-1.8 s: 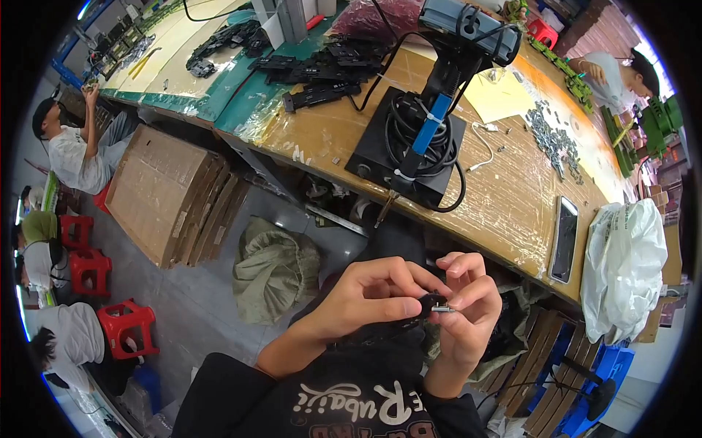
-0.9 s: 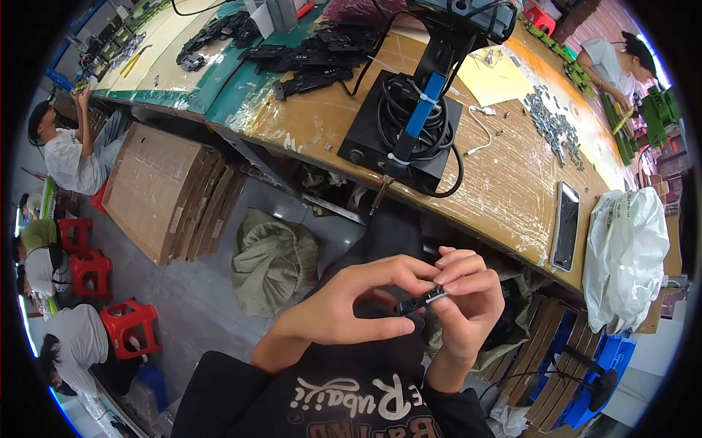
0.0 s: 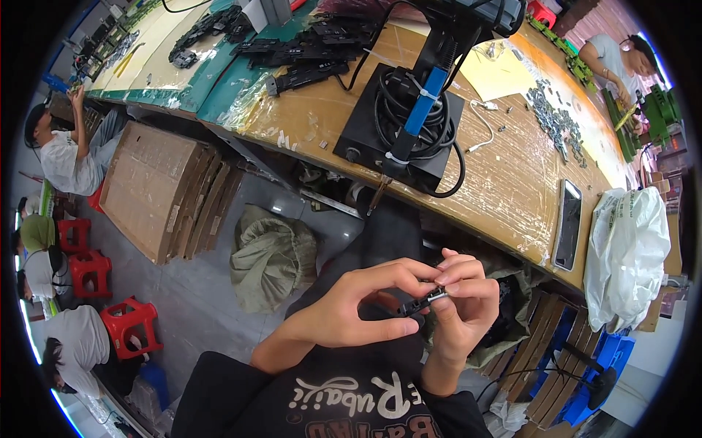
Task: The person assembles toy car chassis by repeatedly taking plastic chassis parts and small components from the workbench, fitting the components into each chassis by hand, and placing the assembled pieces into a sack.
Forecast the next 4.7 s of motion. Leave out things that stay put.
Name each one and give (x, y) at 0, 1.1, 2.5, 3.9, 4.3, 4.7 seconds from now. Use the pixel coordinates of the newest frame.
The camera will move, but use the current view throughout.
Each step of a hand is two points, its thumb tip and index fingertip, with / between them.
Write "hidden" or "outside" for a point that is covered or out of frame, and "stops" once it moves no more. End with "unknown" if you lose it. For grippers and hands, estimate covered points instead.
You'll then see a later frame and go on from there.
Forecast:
black plastic toy car chassis: (418, 303) (411, 301) (360, 264) stops
left hand: (409, 324)/(425, 299) (397, 311)/(409, 297) (362, 231)/(365, 227) (353, 225)/(360, 224) stops
right hand: (429, 303)/(451, 289) (420, 302)/(424, 289) (372, 284)/(377, 244) (374, 279)/(376, 239) (375, 277)/(378, 238) (382, 276)/(381, 236)

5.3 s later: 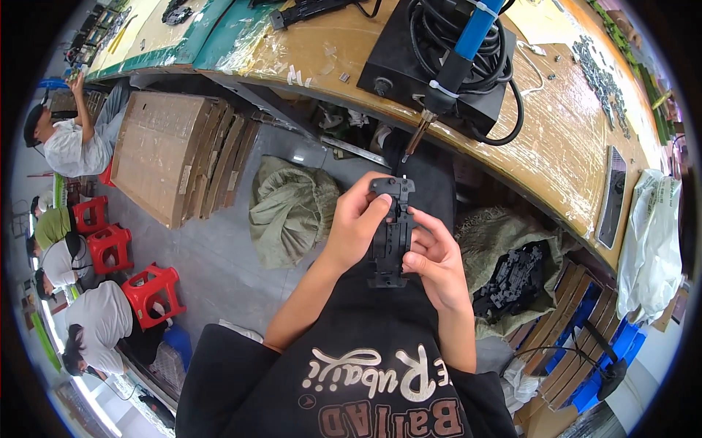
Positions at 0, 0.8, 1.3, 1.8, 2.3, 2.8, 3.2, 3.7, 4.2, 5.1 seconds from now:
black plastic toy car chassis: (391, 232) (514, 287) hidden hidden hidden hidden hidden hidden hidden hidden
black plastic toy car chassis: (316, 8) (316, 8) (316, 8) (321, 6) (260, 10) (394, 243) (396, 280) (415, 303) (418, 301) (387, 219)
small silver metal component: hidden hidden hidden hidden hidden (539, 178) (479, 243) (466, 265) (466, 270) hidden
left hand: (389, 196)/(396, 190) (315, 182)/(315, 171) (264, 50)/(255, 29) (316, 18)/outside (248, 24)/(248, 21) (391, 274)/(403, 222) (376, 253)/(407, 301) (421, 266)/(431, 328) (427, 271)/(434, 323) (405, 200)/(387, 178)
right hand: (405, 257)/(410, 211) (507, 296)/(522, 294) (617, 184)/(621, 174) (607, 110)/(605, 109) (599, 130)/(597, 119) (538, 185)/(543, 170) (477, 255)/(487, 239) (467, 271)/(476, 257) (469, 273)/(482, 263) (417, 242)/(421, 212)

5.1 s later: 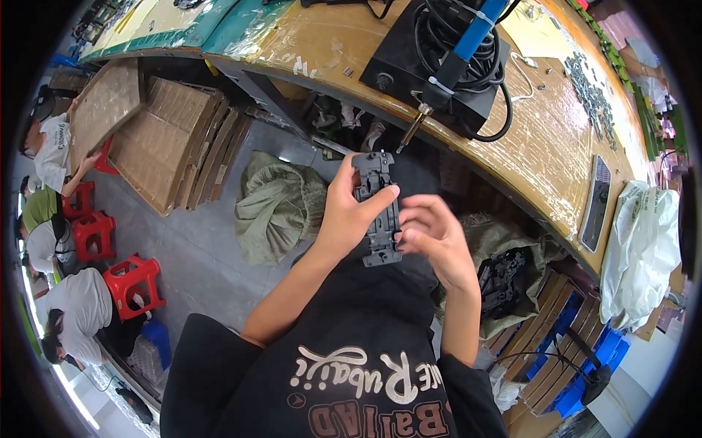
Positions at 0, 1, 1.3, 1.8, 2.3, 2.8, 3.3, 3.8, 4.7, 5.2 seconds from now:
black plastic toy car chassis: (377, 209) (386, 212) (385, 212) (384, 204) (385, 203) (384, 211) (380, 219) (387, 241) (477, 268) hidden
right hand: (406, 233)/(410, 205) (408, 251)/(411, 219) (404, 255)/(408, 213) (399, 254)/(405, 210) (401, 249)/(407, 211) (399, 256)/(406, 216) (393, 262)/(401, 225) (404, 273)/(410, 245) (476, 285)/(487, 270) (528, 293)/(540, 287)

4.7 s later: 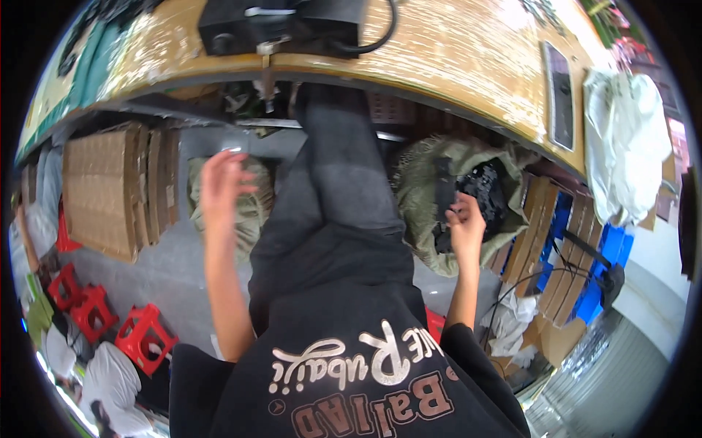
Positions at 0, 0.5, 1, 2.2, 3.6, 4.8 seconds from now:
black plastic toy car chassis: hidden outside outside (137, 5) (339, 263) (344, 281)
small silver metal component: hidden hidden hidden hidden (366, 204) (373, 222)
left hand: (232, 164)/(232, 151) (121, 159)/(125, 147) (147, 29)/(143, 19) (143, 25)/(145, 20) (323, 268)/(326, 281) (330, 290)/(332, 299)
right hand: (450, 215)/(457, 197) (510, 211)/(522, 201) (544, 15)/(543, 9) (513, 39)/(516, 33) (379, 202)/(364, 155) (382, 224)/(396, 159)

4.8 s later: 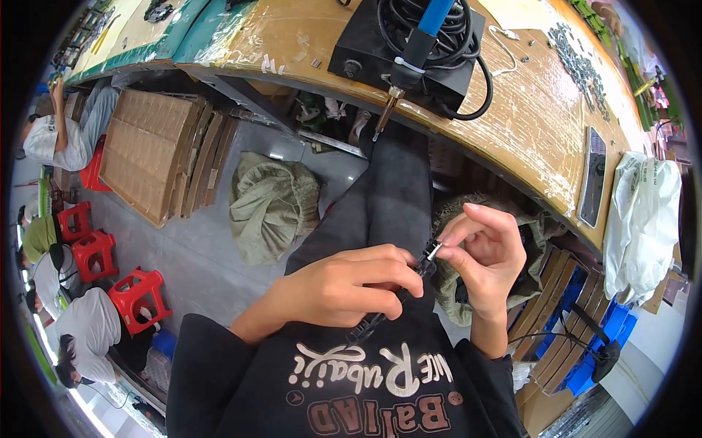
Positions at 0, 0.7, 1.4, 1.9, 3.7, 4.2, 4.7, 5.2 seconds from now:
black plastic toy car chassis: (397, 293) (394, 297) (355, 256) (358, 205) (358, 202) (359, 200) stops
left hand: (381, 300)/(385, 306) (383, 303)/(385, 314) (375, 234)/(398, 219) (362, 173)/(361, 165) (363, 165)/(363, 154) (362, 164)/(362, 152) (364, 159)/(364, 146) (364, 161)/(363, 152)
right hand: (439, 254)/(464, 206) (433, 254)/(428, 241) (409, 224)/(407, 207) (384, 244)/(380, 197) unknown

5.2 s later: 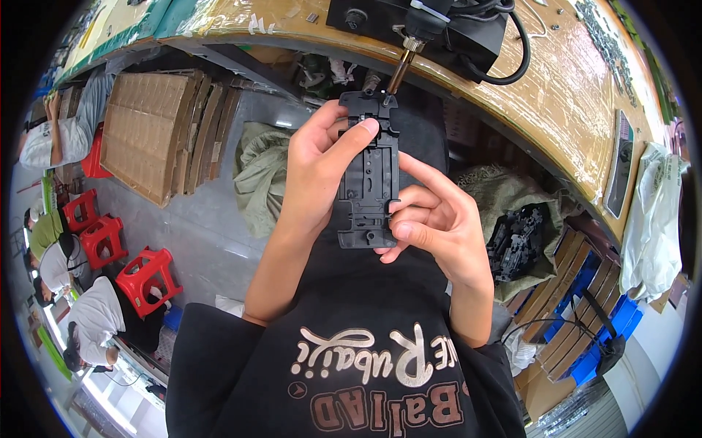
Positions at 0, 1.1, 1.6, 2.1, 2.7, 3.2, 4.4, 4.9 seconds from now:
black plastic toy car chassis: (369, 171) (370, 169) (370, 175) (374, 205) (407, 205) (517, 263) hidden hidden
black plastic toy car chassis: hidden hidden hidden hidden hidden hidden outside (183, 91)
left hand: (374, 128)/(372, 118) (390, 144)/(379, 122) (389, 154)/(379, 132) (391, 196)/(390, 137) (411, 213)/(405, 157) (219, 107)/(221, 92) outside (154, 61)/(193, 33)
right hand: (396, 228)/(397, 158) (397, 226)/(397, 156) (395, 229)/(393, 165) (390, 258)/(395, 198) (417, 245)/(421, 217) (513, 270)/(527, 265) (610, 126)/(618, 113) (587, 49)/(590, 46)

